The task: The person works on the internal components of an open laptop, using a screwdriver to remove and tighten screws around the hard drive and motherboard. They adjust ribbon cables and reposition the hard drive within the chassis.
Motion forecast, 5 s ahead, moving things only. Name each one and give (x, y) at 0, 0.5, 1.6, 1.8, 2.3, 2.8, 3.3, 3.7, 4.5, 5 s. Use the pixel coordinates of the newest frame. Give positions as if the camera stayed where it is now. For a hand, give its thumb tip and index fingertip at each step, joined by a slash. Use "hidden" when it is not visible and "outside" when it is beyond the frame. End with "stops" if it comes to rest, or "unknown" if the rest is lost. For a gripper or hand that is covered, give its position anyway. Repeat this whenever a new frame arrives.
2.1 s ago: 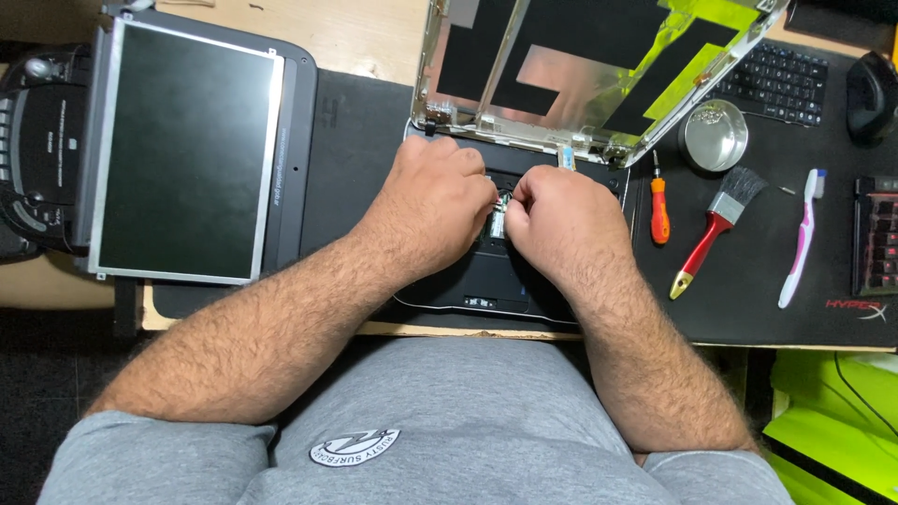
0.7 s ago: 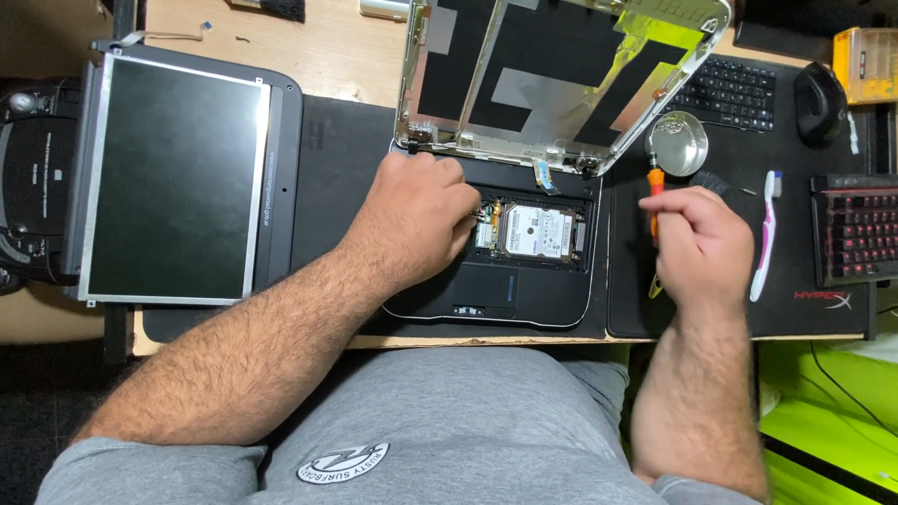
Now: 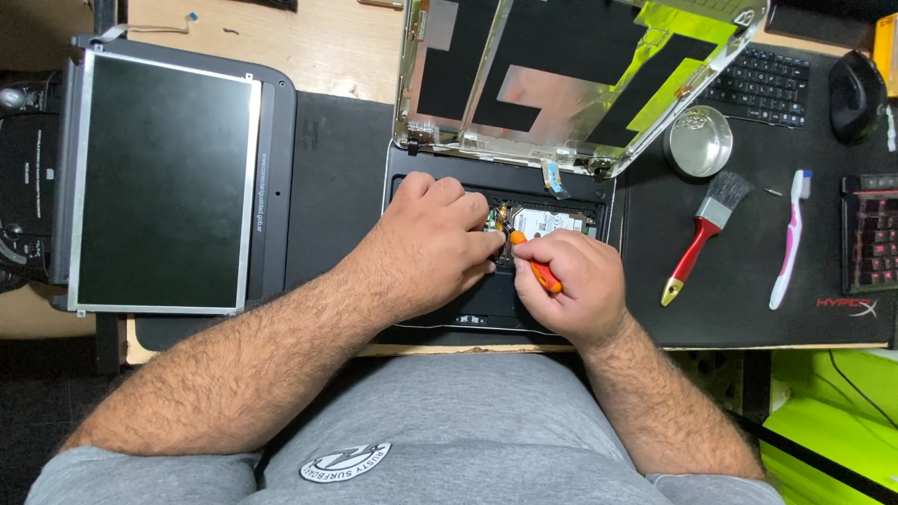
orange and red screwdriver: (533, 262) (516, 247) (669, 215) (662, 209) stops
left hand: (490, 265)/(489, 244) (489, 263)/(487, 243) (493, 285)/(492, 239) (489, 290)/(497, 240) (486, 290)/(489, 229) stops
right hand: (515, 256)/(516, 251) (505, 269)/(503, 256) (655, 231)/(661, 202) (649, 226)/(664, 191) (513, 220)/(513, 209) (511, 219)/(514, 213) (510, 219)/(506, 212) (516, 224)/(507, 215) (514, 208)/(512, 210) (509, 205)/(505, 204)

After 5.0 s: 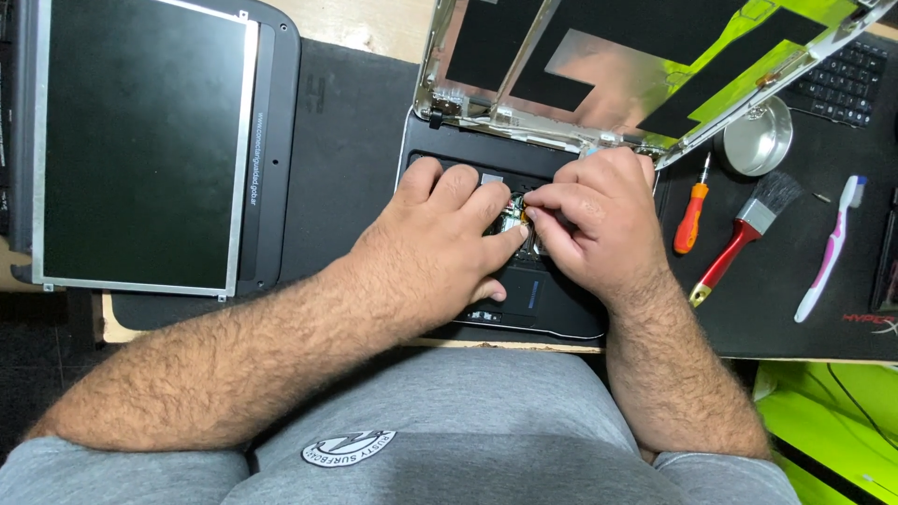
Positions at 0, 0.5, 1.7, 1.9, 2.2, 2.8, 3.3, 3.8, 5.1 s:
left hand: (496, 298)/(509, 228) (493, 217)/(491, 212) (484, 215)/(476, 219) (486, 215)/(477, 219) (484, 215)/(475, 217) (486, 217)/(480, 216) (490, 219)/(484, 216) (496, 242)/(496, 215) (510, 246)/(505, 212)

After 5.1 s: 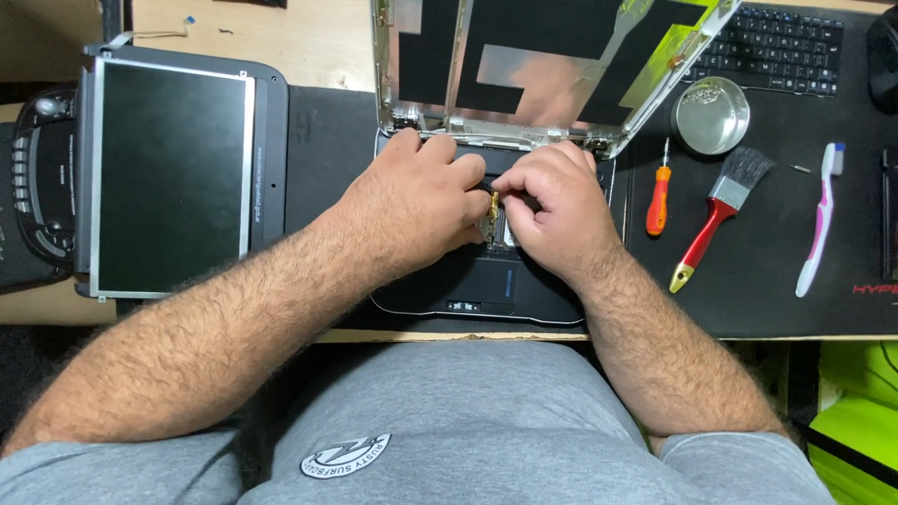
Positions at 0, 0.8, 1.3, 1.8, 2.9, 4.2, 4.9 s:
left hand: (477, 233)/(470, 204) (435, 179)/(420, 185) (440, 184)/(426, 201) (473, 207)/(459, 220) (483, 233)/(481, 220) (427, 193)/(423, 198) (434, 186)/(429, 202)
right hand: (506, 191)/(500, 190) (495, 193)/(480, 196) (510, 190)/(504, 196) (497, 197)/(499, 200) (500, 193)/(510, 191) (521, 177)/(510, 173) (706, 179)/(709, 178)

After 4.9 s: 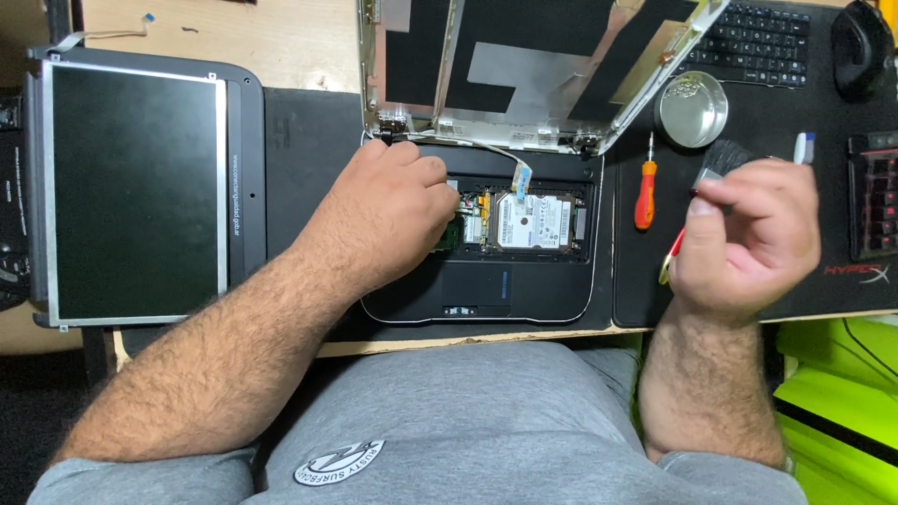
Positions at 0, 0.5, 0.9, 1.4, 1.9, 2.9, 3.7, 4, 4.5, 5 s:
orange and red screwdriver: (645, 194) (645, 194) (645, 194) (645, 194) (648, 232) (766, 222) (860, 187) (845, 77) (743, 118) (687, 138)
red-handled paintbrush: (709, 180) (709, 180) (709, 180) (709, 180) (709, 180) (757, 166) (829, 177) (820, 198) stops
round metal tin of screws: (692, 109) (692, 109) (692, 109) (692, 109) (692, 109) (692, 109) (692, 109) (692, 109) (684, 116) (639, 172)
left hand: (430, 202)/(426, 219) (456, 190)/(445, 199) (462, 197)/(445, 203) (459, 201)/(446, 202) (480, 226)/(475, 221) (481, 193)/(479, 201) (475, 194)/(468, 197) (467, 195)/(459, 199) (412, 133)/(413, 143) (450, 163)/(448, 165)
right hand: (704, 193)/(705, 191) (601, 242)/(594, 243) (587, 243)/(584, 239) (625, 259)/(631, 223) (641, 245)/(669, 219) (765, 238)/(776, 219) (846, 183)/(896, 178) (865, 59)/(871, 61) (719, 122)/(721, 106) (669, 154)/(657, 139)

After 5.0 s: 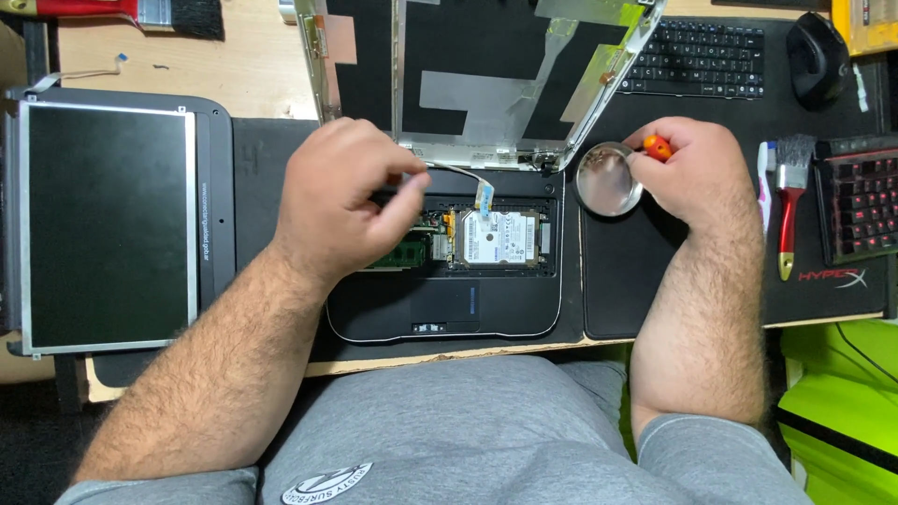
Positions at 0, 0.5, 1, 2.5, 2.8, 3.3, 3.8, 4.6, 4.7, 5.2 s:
orange and red screwdriver: (654, 146) (690, 128) (653, 144) (542, 167) (538, 171) (532, 182) (531, 193) (511, 189) (502, 192) (501, 190)
left hand: (422, 176)/(421, 178) (452, 233)/(460, 195) (448, 229)/(464, 175) (467, 218)/(468, 197) (461, 209)/(464, 198) (457, 207)/(459, 204) (453, 207)/(453, 204) (459, 213)/(458, 210) (457, 212)/(455, 209) (447, 193)/(447, 185)
right hand: (638, 161)/(626, 148) (665, 121)/(659, 113) (643, 131)/(638, 129) (552, 148)/(536, 153) (548, 155)/(533, 154) (537, 169)/(528, 166) (530, 193)/(524, 185) (483, 211)/(528, 147) (493, 220)/(511, 167) (500, 203)/(525, 164)

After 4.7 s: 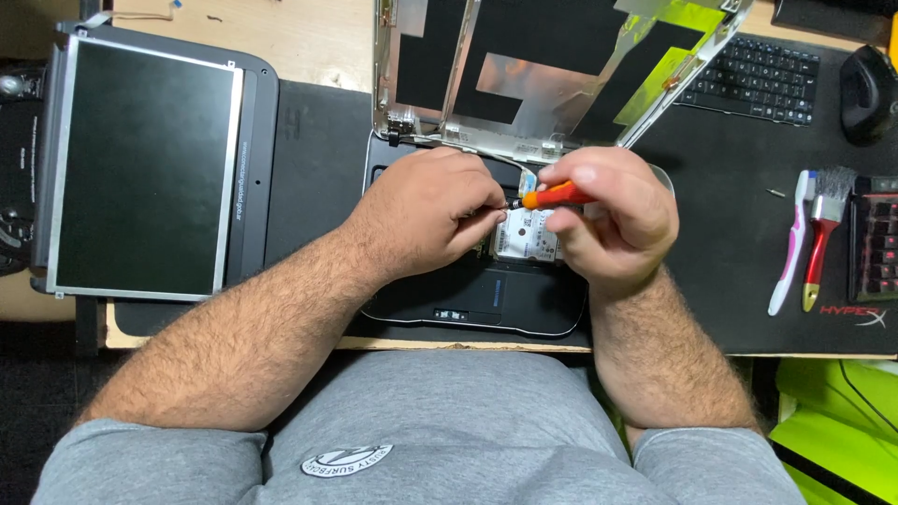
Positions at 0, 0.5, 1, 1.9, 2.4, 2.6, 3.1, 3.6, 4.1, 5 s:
orange and red screwdriver: (560, 195) (557, 192) (522, 189) (517, 192) (512, 189) (510, 191) (497, 197) (510, 190) (505, 193) (517, 188)
left hand: (501, 209)/(499, 206) (499, 189)/(499, 181) (389, 81)/(373, 52) (406, 90)/(369, 49) (406, 90)/(370, 54) (405, 89)/(371, 56) (408, 92)/(370, 54) (408, 91)/(370, 52) (408, 99)/(363, 36) (413, 101)/(367, 35)
right hand: (546, 222)/(574, 171) (552, 206)/(589, 169) (513, 196)/(532, 171) (509, 201)/(528, 173) (503, 196)/(518, 171) (502, 196)/(516, 171) (497, 203)/(496, 183) (486, 206)/(527, 190) (484, 204)/(524, 206) (481, 193)/(522, 202)

